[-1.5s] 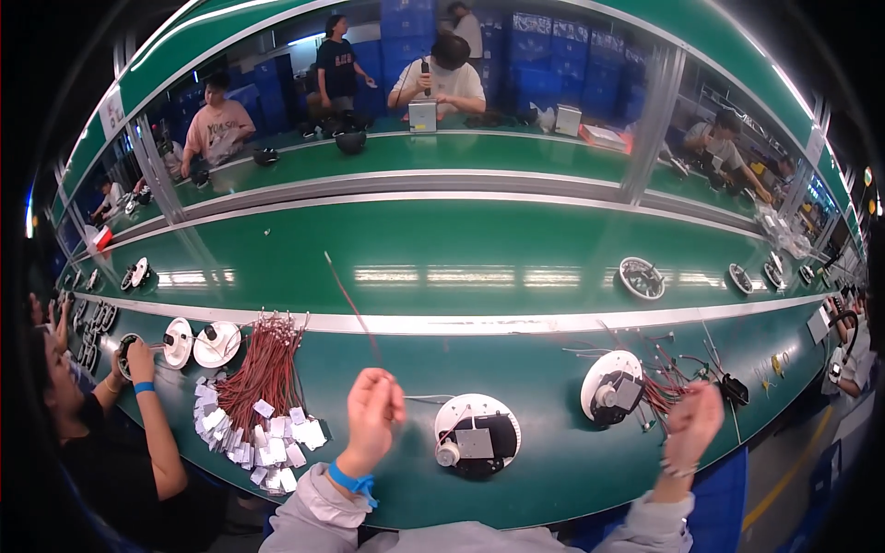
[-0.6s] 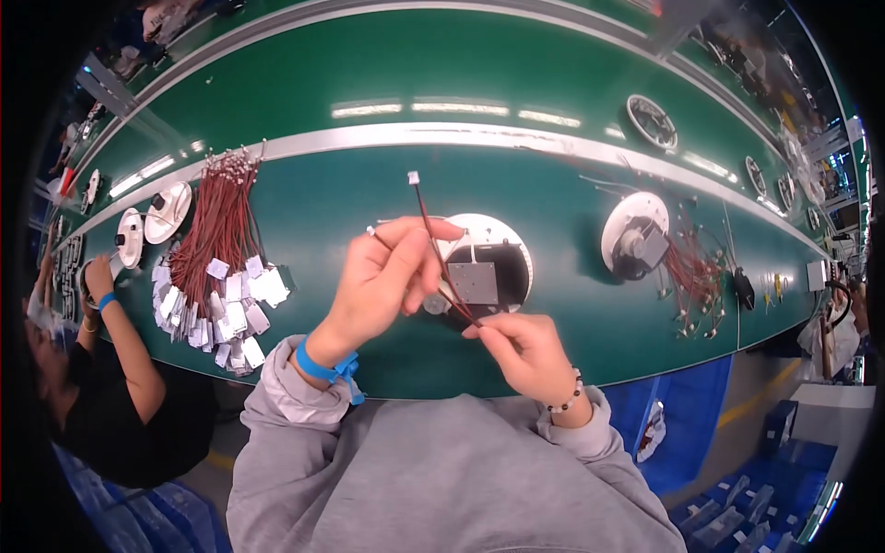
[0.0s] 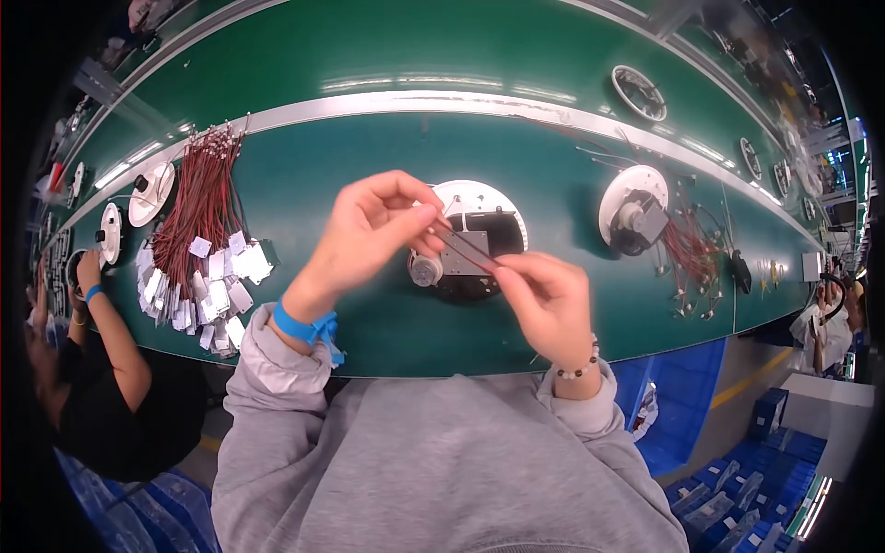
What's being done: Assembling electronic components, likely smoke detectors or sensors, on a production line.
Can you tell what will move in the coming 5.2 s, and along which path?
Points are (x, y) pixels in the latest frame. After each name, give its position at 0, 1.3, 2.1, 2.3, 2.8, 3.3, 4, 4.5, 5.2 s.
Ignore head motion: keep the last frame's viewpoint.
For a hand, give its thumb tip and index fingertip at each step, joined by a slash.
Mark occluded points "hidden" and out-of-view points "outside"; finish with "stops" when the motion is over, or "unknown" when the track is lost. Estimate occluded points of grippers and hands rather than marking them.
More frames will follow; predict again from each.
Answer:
white round base with motor: (467, 241) (452, 245) (451, 247) (438, 246) (469, 262) (487, 262) (453, 247) (451, 243) (445, 236)
red and black connector wires: (466, 247) (475, 213) (446, 211) (427, 193) (442, 194) (495, 226) (448, 228) (453, 229) (454, 233)
left hand: (431, 204)/(439, 208) (428, 183)/(434, 212) (442, 189)/(460, 194) (432, 203)/(448, 205) (444, 217)/(442, 238) (452, 222)/(463, 230) (424, 225)/(439, 227) (425, 226)/(444, 222) (415, 225)/(431, 223)
right hand: (501, 275)/(496, 267) (492, 222)/(490, 221) (456, 213)/(466, 210) (443, 207)/(447, 201) (460, 192)/(463, 194) (503, 223)/(503, 218) (464, 221)/(469, 217) (463, 220)/(464, 216) (461, 202)/(463, 200)

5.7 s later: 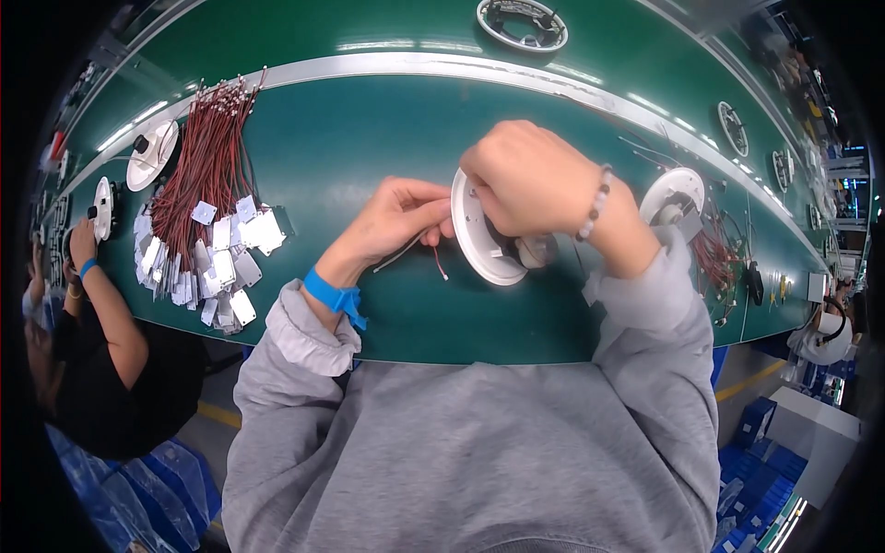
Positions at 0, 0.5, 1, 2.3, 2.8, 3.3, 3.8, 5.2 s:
white round base with motor: (488, 228) (484, 218) (482, 237) (470, 260) (84, 197) (106, 199) hidden (120, 195)
white round base with motor: (673, 202) (673, 202) (673, 202) (673, 202) (673, 202) (673, 202) (642, 208) (556, 201)
red and black connector wires: (489, 198) (480, 182) (496, 229) (496, 256) hidden hidden hidden hidden
left hand: (453, 203)/(468, 205) (450, 197)/(462, 184) (454, 204)/(466, 193) (457, 263)/(449, 252) (104, 202)/(94, 212) (125, 215)/(114, 222) (135, 138)/(123, 87) (246, 178)/(242, 172)
right hand: (497, 181)/(504, 181) (485, 182)/(493, 173) (472, 194)/(481, 182) (523, 158)/(512, 165) (521, 167)/(514, 175) (645, 228)/(641, 225) (674, 195)/(679, 180) (767, 307)/(766, 306)

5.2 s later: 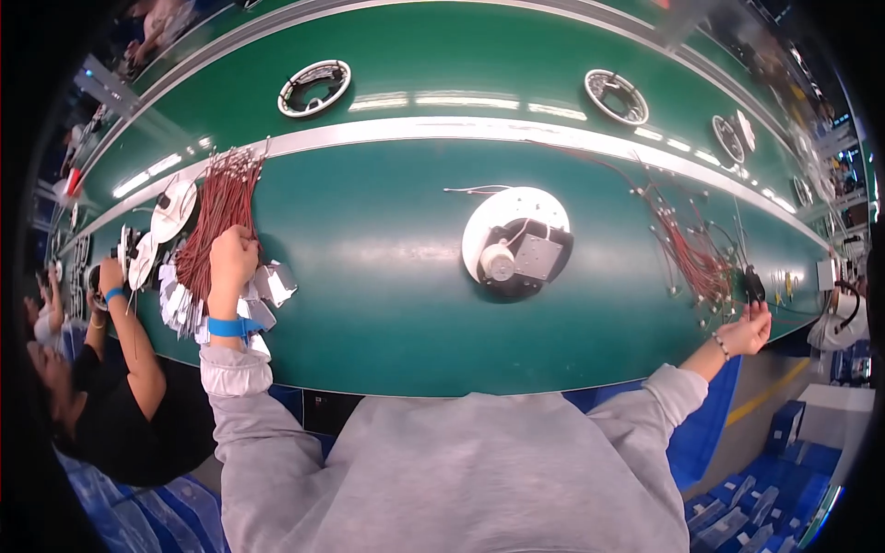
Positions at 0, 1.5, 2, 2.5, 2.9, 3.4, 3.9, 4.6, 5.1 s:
red and black connector wires: hidden (424, 276) (451, 348) (567, 203) (556, 225) (570, 201) (544, 192) (545, 211) (549, 192)
left hand: (251, 240)/(247, 235) (429, 319)/(418, 246) (399, 301)/(399, 319) (493, 159)/(512, 162) (496, 173)/(507, 210) (510, 186)/(502, 218) (520, 187)/(495, 216) (512, 193)/(506, 223) (496, 204)/(516, 207)
right hand: (766, 310)/(765, 309) (468, 339)/(450, 332) (459, 366)/(455, 368) (563, 218)/(572, 232) (548, 213)/(556, 224) (546, 213)/(560, 221) (536, 213)/(550, 210) (528, 213)/(544, 217) (544, 210)/(546, 202)

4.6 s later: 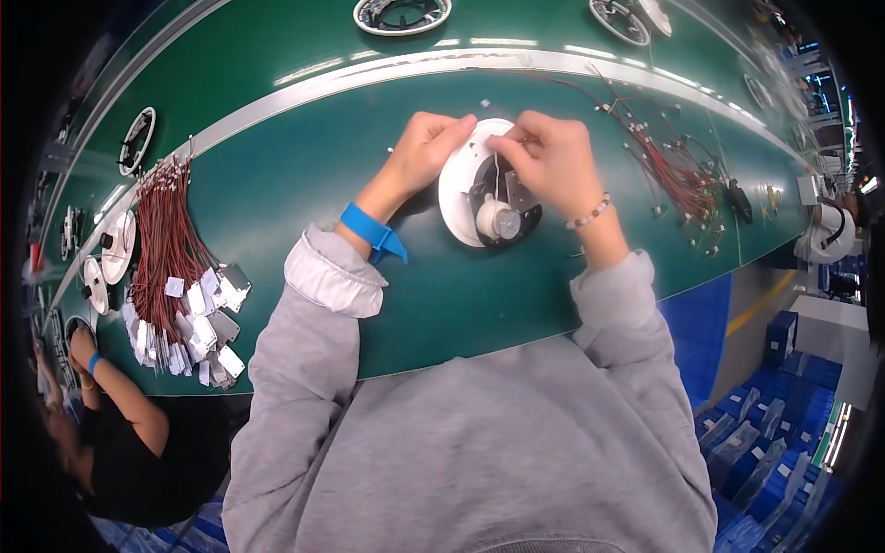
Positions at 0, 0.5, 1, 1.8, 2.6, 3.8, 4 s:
white round base with motor: (488, 185) (488, 182) (487, 185) (490, 182) (491, 185) (101, 267) (85, 297)
red and black connector wires: (514, 135) (517, 114) (529, 94) hidden (411, 129) hidden hidden
left hand: (474, 121)/(473, 155) (457, 137)/(481, 137) (449, 135)/(461, 135) (456, 148)/(470, 143) (334, 114)/(342, 113) (107, 280)/(103, 293) (95, 300)/(87, 309)
right hand: (496, 140)/(514, 142) (514, 134)/(515, 126) (535, 100)/(530, 96) (509, 149)/(502, 148) (485, 127)/(473, 131) (512, 141)/(500, 155) (516, 143)/(506, 153)

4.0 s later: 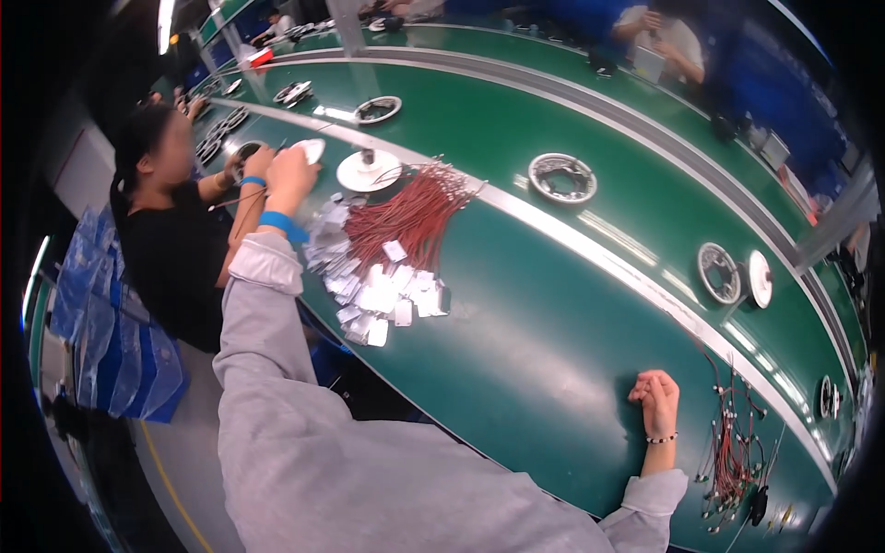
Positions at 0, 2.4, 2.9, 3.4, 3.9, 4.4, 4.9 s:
white round base with motor: (307, 155) (303, 196) stops
white round base with motor: (759, 279) (759, 279) (759, 279) (706, 233) (722, 246) (606, 382) (610, 439)

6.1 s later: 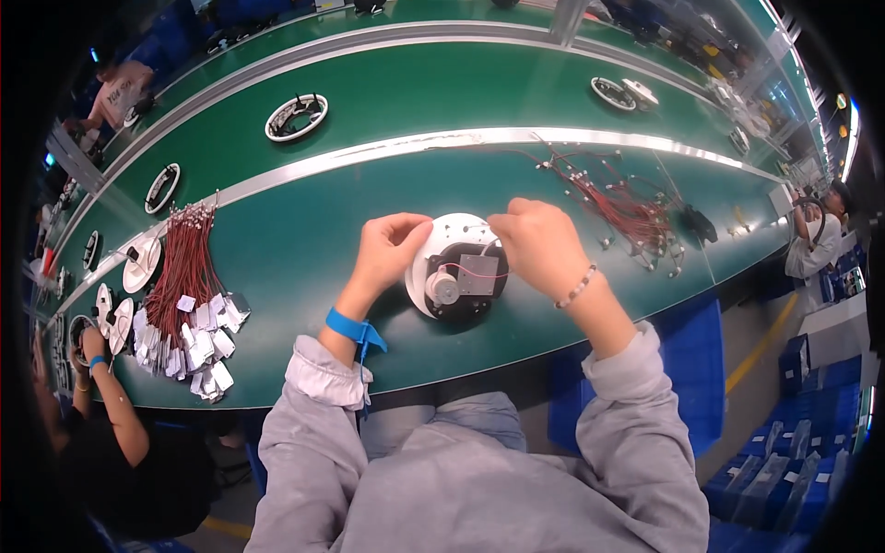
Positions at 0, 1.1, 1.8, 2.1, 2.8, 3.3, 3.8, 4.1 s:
white round base with motor: (456, 268) (459, 277) (458, 288) (435, 289) (429, 264) (420, 270) stops
red wire with small circuit board: (505, 152) (505, 152) (505, 152) (505, 152) (505, 152) (492, 150) (540, 143) (542, 139)
left hand: (428, 226)/(432, 225) (436, 242)/(445, 236) (442, 259)/(461, 240) (427, 261)/(430, 255) (350, 192)/(352, 208) (351, 187)/(365, 188) (327, 186)/(322, 176) (217, 258)/(204, 258)
right hand: (503, 229)/(505, 234) (494, 246)/(493, 249) (475, 253)/(476, 250) (439, 250)/(442, 241) (447, 192)/(452, 233) (527, 160)/(530, 159) (539, 157)/(541, 157) (548, 149)/(548, 148)

